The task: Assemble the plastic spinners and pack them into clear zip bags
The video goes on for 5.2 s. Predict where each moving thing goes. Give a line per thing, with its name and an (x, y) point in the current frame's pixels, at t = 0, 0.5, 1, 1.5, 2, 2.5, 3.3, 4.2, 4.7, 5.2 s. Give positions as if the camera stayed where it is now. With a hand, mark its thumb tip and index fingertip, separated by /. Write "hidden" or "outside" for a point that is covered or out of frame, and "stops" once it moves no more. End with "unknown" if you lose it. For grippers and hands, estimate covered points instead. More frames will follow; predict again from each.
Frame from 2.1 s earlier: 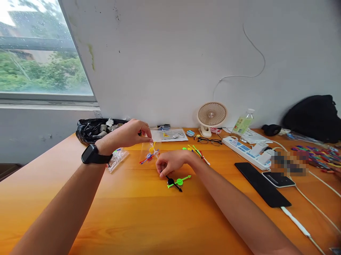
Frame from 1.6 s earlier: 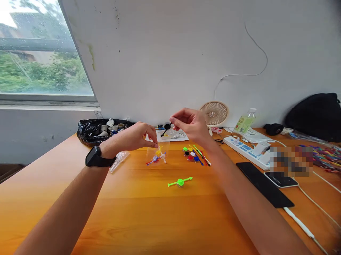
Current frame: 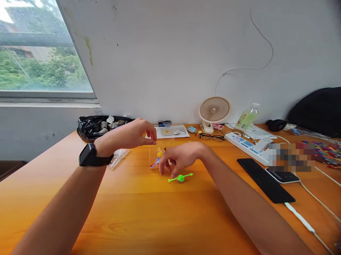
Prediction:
clear zip bag of spinners: (157, 154) (155, 153) (160, 155) (160, 155) (158, 142) (149, 153) (157, 145) (170, 160) (168, 163) (169, 172)
black plastic spinner: (166, 155) (166, 156) (167, 156) (165, 155) (164, 141) (155, 156) (163, 149) (176, 162) (173, 161) (174, 177)
green plastic spinner: (181, 178) (172, 170) (159, 138) (161, 154) (159, 139) (151, 152) (158, 146) (169, 157) (166, 157) (168, 173)
left hand: (155, 142)/(154, 143) (156, 143)/(154, 144) (155, 144)/(155, 145) (155, 143)/(153, 144) (154, 125)/(150, 127) (150, 137)/(149, 137) (153, 128)/(151, 128) (169, 178)/(175, 154) (169, 185)/(174, 158) (159, 176)/(171, 157)
right hand: (174, 181)/(166, 177) (166, 173)/(158, 171) (161, 131)/(163, 132) (155, 145)/(171, 155) (169, 128)/(166, 131) (161, 151)/(167, 153) (168, 132)/(168, 136) (176, 148)/(177, 151) (178, 148)/(180, 153) (177, 164)/(177, 169)

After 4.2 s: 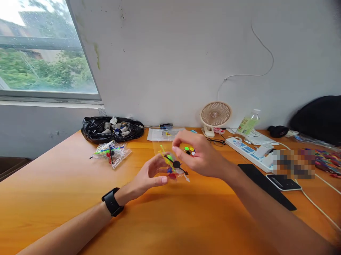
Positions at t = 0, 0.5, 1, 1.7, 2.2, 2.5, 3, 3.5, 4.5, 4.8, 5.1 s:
clear zip bag of spinners: (170, 162) (169, 165) (170, 174) (171, 196) (171, 205) (171, 204) (174, 198) (172, 194) (174, 205) (170, 201) (171, 199)
black plastic spinner: (176, 164) (174, 163) (174, 179) (175, 193) (175, 200) (175, 201) (178, 194) (176, 192) (178, 200) (173, 198) (175, 196)
green plastic spinner: (169, 159) (167, 159) (169, 175) (170, 188) (170, 195) (170, 196) (173, 190) (171, 187) (172, 195) (168, 193) (169, 192)
left hand: (170, 180)/(175, 156) (169, 187)/(174, 160) (159, 178)/(172, 160) (172, 175)/(170, 175) (168, 180)/(169, 174) (171, 176)/(170, 173) (165, 172)/(169, 176) (168, 173)/(165, 171) (171, 175)/(169, 182) (168, 172)/(165, 180) (166, 170)/(164, 180)
right hand: (177, 150)/(178, 154) (178, 151)/(180, 156) (178, 166)/(178, 171) (177, 173)/(178, 173) (176, 173)/(177, 174) (177, 172)/(177, 174) (183, 175)/(180, 174) (183, 171)/(181, 171) (174, 176)/(175, 176) (177, 173)/(178, 178) (181, 168)/(178, 175)

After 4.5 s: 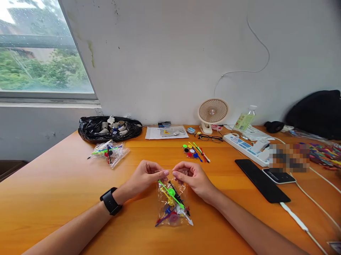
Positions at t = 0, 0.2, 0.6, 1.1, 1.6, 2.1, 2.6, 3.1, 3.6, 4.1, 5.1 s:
clear zip bag of spinners: (173, 201) (169, 198) (170, 195) (169, 194) (170, 194) (169, 194) (169, 196) (168, 192) (170, 191) (171, 189) (170, 195)
black plastic spinner: (177, 197) (173, 195) (174, 193) (172, 191) (174, 192) (173, 191) (173, 193) (171, 189) (174, 189) (174, 187) (174, 192)
green plastic spinner: (171, 192) (168, 190) (168, 189) (166, 187) (168, 188) (168, 187) (167, 189) (166, 185) (168, 184) (169, 182) (169, 187)
left hand: (170, 172)/(168, 180) (167, 169)/(164, 177) (165, 168)/(163, 177) (164, 166)/(162, 176) (165, 168)/(163, 177) (166, 166)/(164, 175) (169, 170)/(170, 170) (167, 169)/(166, 168) (166, 169)/(167, 168) (165, 167)/(166, 167) (168, 171)/(167, 170)
right hand: (173, 173)/(174, 173) (176, 170)/(178, 175) (180, 165)/(177, 172) (182, 169)/(178, 167) (181, 165)/(175, 168) (178, 165)/(175, 172) (177, 166)/(174, 172) (178, 168)/(175, 167) (179, 170)/(175, 167) (183, 167)/(177, 166) (177, 168)/(175, 176)

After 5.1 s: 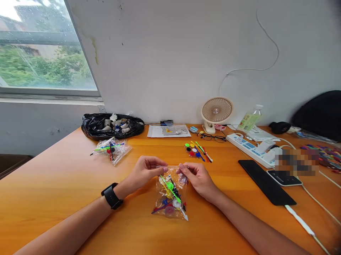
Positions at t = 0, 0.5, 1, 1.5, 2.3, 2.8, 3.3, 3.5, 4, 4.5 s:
left hand: (169, 170)/(168, 168) (167, 169)/(164, 171) (167, 169)/(164, 169) (166, 168)/(166, 167) (167, 169)/(167, 168) (169, 171)/(166, 169) (172, 174)/(173, 173) (173, 174)/(173, 173) (171, 171)/(172, 169) (172, 172)/(174, 174)
right hand: (179, 166)/(177, 175) (178, 167)/(176, 172) (180, 169)/(177, 166) (181, 168)/(178, 166) (184, 167)/(182, 167) (176, 172)/(175, 171) (172, 176)/(172, 180) (172, 173)/(172, 179) (178, 172)/(176, 176) (179, 174)/(174, 174)

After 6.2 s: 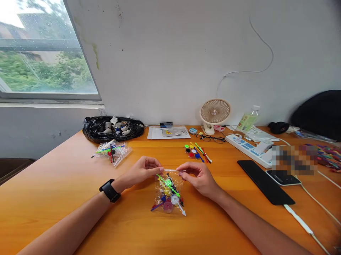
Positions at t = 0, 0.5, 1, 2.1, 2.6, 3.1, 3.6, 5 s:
clear zip bag of spinners: (169, 192) (168, 191) (168, 193) (149, 158) (132, 148) (125, 145) (129, 146) (129, 146)
black plastic spinner: (173, 187) (172, 187) (173, 188) (151, 156) hidden hidden hidden hidden
green plastic spinner: (168, 183) (167, 183) (167, 185) (147, 153) (140, 150) (134, 147) (127, 144) (127, 144)
left hand: (166, 171)/(164, 172) (171, 172)/(171, 170) (170, 174)/(170, 173) (145, 145)/(144, 148) (135, 149)/(137, 151) (142, 152)/(141, 147) (165, 165)/(164, 152) (164, 166)/(165, 154)
right hand: (178, 173)/(176, 172) (180, 172)/(172, 172) (175, 172)/(175, 178) (184, 160)/(185, 167) (179, 172)/(182, 180) (177, 175)/(180, 178) (169, 170)/(176, 174) (197, 155)/(196, 156)

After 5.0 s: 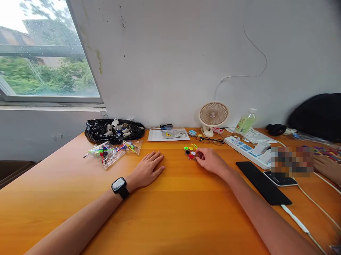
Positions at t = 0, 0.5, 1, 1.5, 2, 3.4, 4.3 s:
blue plastic spinner arrow: (199, 159) (191, 168) (179, 181) (177, 183) (169, 170) (175, 171) (176, 171)
left hand: (164, 167)/(165, 156) (165, 169)/(168, 159) (170, 183)/(179, 166) (171, 178)/(176, 174) (169, 172)/(171, 172) (168, 173)/(172, 172) (171, 176)/(177, 174)
right hand: (196, 157)/(195, 157) (180, 167)/(182, 167) (186, 182)/(186, 182) (181, 182)/(183, 181) (173, 169)/(176, 170) (179, 173)/(182, 174) (179, 172)/(182, 173)

